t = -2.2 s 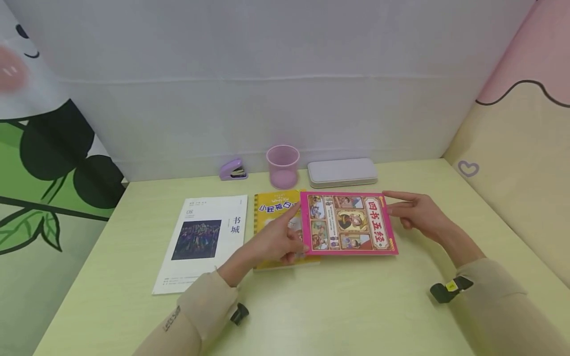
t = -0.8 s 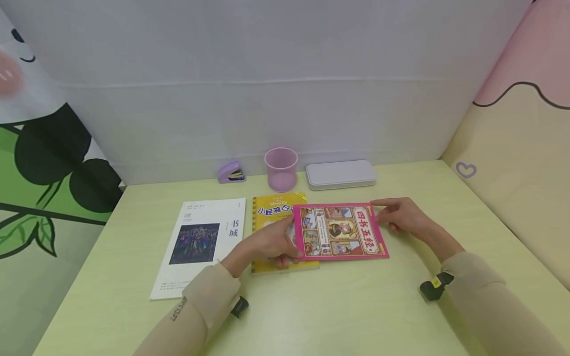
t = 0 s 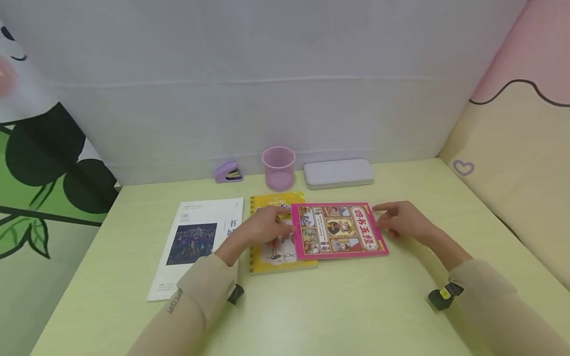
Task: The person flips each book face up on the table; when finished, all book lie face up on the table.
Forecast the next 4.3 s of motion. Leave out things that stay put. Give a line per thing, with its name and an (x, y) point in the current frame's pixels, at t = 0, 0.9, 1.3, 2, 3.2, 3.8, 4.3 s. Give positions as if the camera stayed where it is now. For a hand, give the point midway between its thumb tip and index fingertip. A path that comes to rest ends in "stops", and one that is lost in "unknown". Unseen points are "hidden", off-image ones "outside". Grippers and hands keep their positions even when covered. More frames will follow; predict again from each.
left hand: (286, 220) (286, 208) (287, 209) (286, 213) (283, 228) (283, 236) (290, 240)
right hand: (365, 216) (368, 234) (367, 237) (367, 237) (369, 225) (370, 220) (369, 216)

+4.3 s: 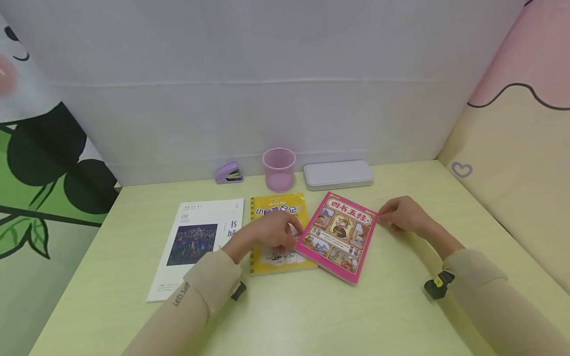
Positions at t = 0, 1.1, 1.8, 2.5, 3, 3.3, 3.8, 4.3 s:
pink illustrated book: (338, 235) (345, 234) (350, 234) (351, 232) stops
left hand: (291, 241) (306, 241) (314, 243) (317, 243) (320, 242) (320, 240) stops
right hand: (369, 218) (364, 212) stops

